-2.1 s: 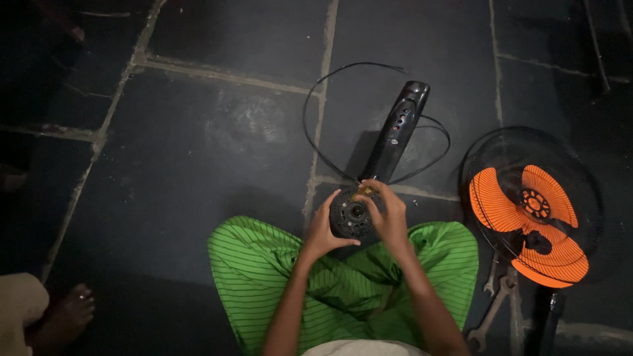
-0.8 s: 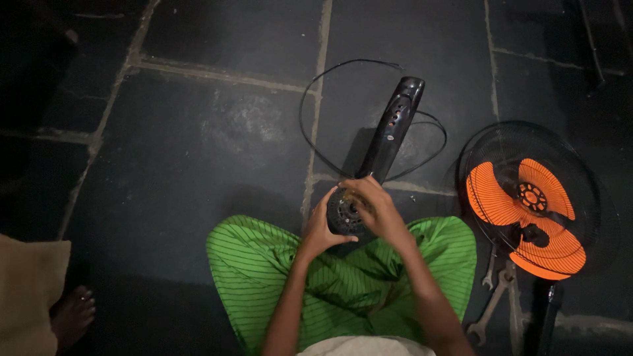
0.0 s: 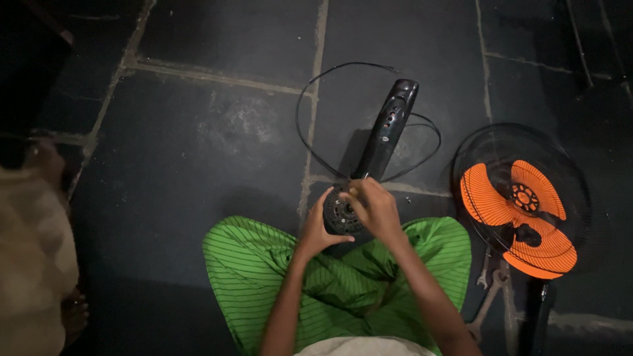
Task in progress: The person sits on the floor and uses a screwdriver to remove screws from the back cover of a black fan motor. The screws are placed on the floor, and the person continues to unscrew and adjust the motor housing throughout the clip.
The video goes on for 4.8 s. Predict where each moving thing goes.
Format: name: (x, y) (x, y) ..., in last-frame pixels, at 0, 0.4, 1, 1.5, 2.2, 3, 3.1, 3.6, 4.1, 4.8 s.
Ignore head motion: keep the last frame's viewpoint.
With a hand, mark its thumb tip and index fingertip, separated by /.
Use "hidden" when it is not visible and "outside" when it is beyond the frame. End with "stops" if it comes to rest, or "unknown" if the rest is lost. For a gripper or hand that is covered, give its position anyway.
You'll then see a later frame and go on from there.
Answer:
right hand: (349, 196)/(352, 186) (348, 196)/(351, 185) (353, 199)/(342, 183) (349, 195)/(350, 182) (354, 194)/(353, 181) (368, 202)/(344, 193) (372, 203)/(346, 195) (346, 194)/(358, 189) (354, 182)/(362, 183) (344, 186)/(356, 188)

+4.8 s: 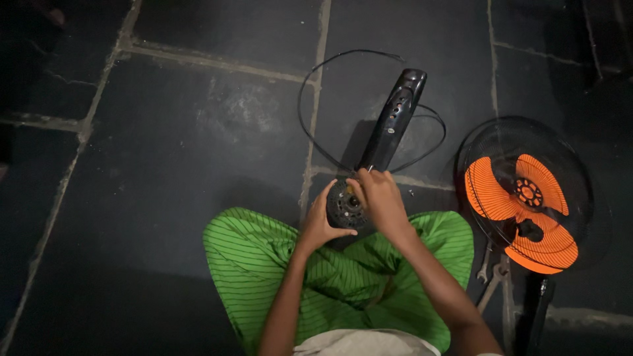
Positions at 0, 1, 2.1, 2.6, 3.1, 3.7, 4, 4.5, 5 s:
left hand: (358, 236)/(334, 180) (358, 237)/(334, 182) (343, 194)/(343, 186) (334, 190)/(335, 176) stops
right hand: (349, 182)/(361, 183) (365, 201)/(345, 190) (356, 200)/(344, 192) (351, 188)/(361, 184) (355, 193)/(351, 186) (374, 191)/(360, 178) (377, 191)/(360, 178) (377, 194)/(358, 184) (355, 194)/(357, 185)

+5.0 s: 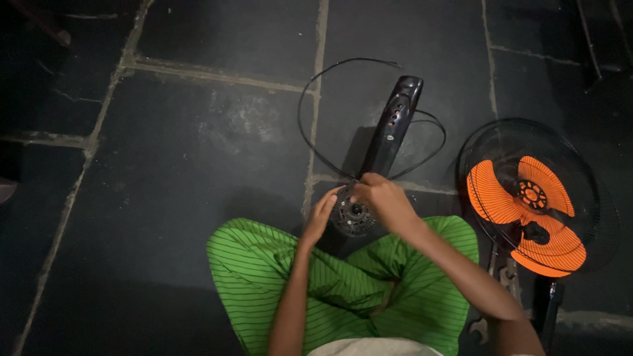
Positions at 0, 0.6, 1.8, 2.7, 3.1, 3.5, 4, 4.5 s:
left hand: (334, 195)/(343, 188) (335, 196)/(344, 188) (336, 196)/(344, 188) (335, 199)/(335, 189) (337, 196)/(342, 187) (335, 196)/(337, 188) (346, 200)/(347, 189) (352, 200)/(354, 197)
right hand: (356, 200)/(357, 190) (359, 199)/(362, 194) (361, 200)/(360, 196) (347, 201)/(343, 198) (366, 193)/(357, 186) (353, 200)/(349, 197) (352, 206)/(347, 199) (353, 185)/(362, 182)

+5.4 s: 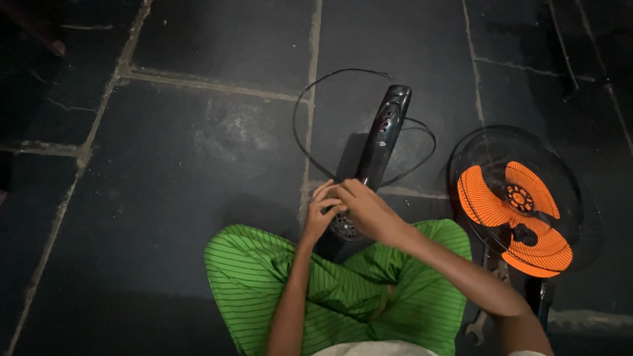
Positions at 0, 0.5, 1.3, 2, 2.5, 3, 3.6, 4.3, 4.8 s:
yellow-handled screwdriver: (346, 202) (346, 200) (349, 195) (351, 191) (351, 196) (349, 197) (351, 199) (357, 195) (353, 189)
left hand: (345, 207)/(344, 202) (334, 198)/(341, 195) (327, 197)/(334, 192) stops
right hand: (346, 208)/(331, 190) (345, 196)/(350, 192) (357, 210)/(333, 191) (364, 195)/(351, 182) (359, 197)/(352, 183) (348, 203)/(341, 178) (364, 199)/(349, 194) (363, 198)/(348, 183) (350, 191)/(344, 176)

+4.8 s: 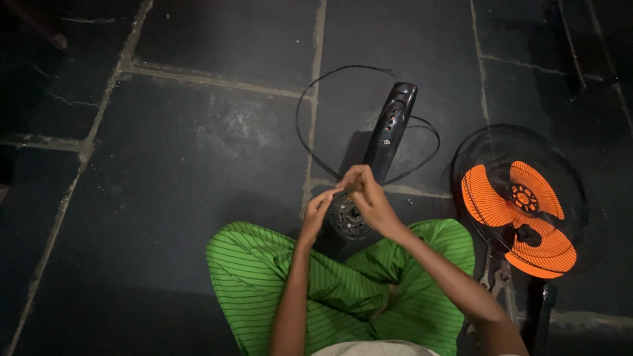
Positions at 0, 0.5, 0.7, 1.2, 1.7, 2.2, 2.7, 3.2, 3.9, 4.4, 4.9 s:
black fan motor with control column and cord: (377, 162) (378, 162) (376, 161) (376, 162) (376, 160) (377, 160) (371, 159) (369, 162) (354, 161) (337, 165) (336, 166)
yellow-handled screwdriver: (356, 188) (362, 191) (394, 186) (387, 196) (385, 191) (398, 185) (454, 203) (445, 213) (430, 228) (416, 242) (420, 249)
left hand: (330, 194)/(341, 190) (330, 194)/(339, 189) (330, 194)/(340, 189) (330, 193)/(341, 188) (329, 192)/(338, 188) (328, 192)/(339, 188) (326, 196)/(336, 188) (325, 202)/(332, 192) (326, 214)/(328, 201) (362, 262)/(320, 211) (360, 256)/(325, 212)
right hand: (353, 190)/(346, 174) (341, 187)/(343, 187) (344, 204)/(347, 196) (345, 210)/(348, 209) (344, 202)/(346, 199) (352, 191)/(355, 187) (416, 194)/(417, 194) (407, 196)/(410, 195) (441, 190)/(439, 188) (437, 242)/(434, 238) (442, 249)/(438, 245)

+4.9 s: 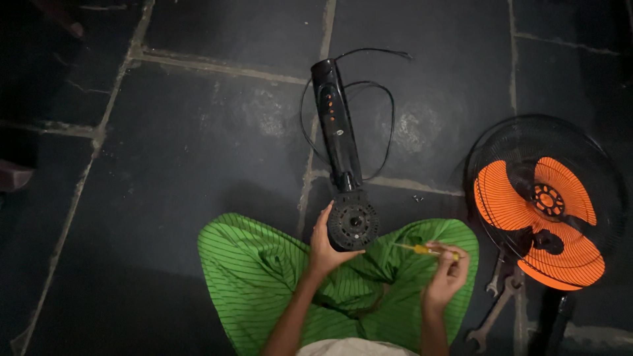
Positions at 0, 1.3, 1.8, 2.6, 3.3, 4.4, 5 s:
yellow-handled screwdriver: (427, 250) (430, 197) (412, 248) (398, 242) (392, 239) (394, 238) (383, 236)
left hand: (363, 252)/(328, 204) (332, 203)/(337, 191) (376, 259)/(335, 208) (378, 251)/(340, 213) stops
right hand: (451, 252)/(447, 248) (420, 200)/(424, 186) (412, 253)/(423, 238) (403, 243)/(403, 235) (392, 242)/(394, 232) (394, 242)/(397, 230) (400, 243)/(382, 219)

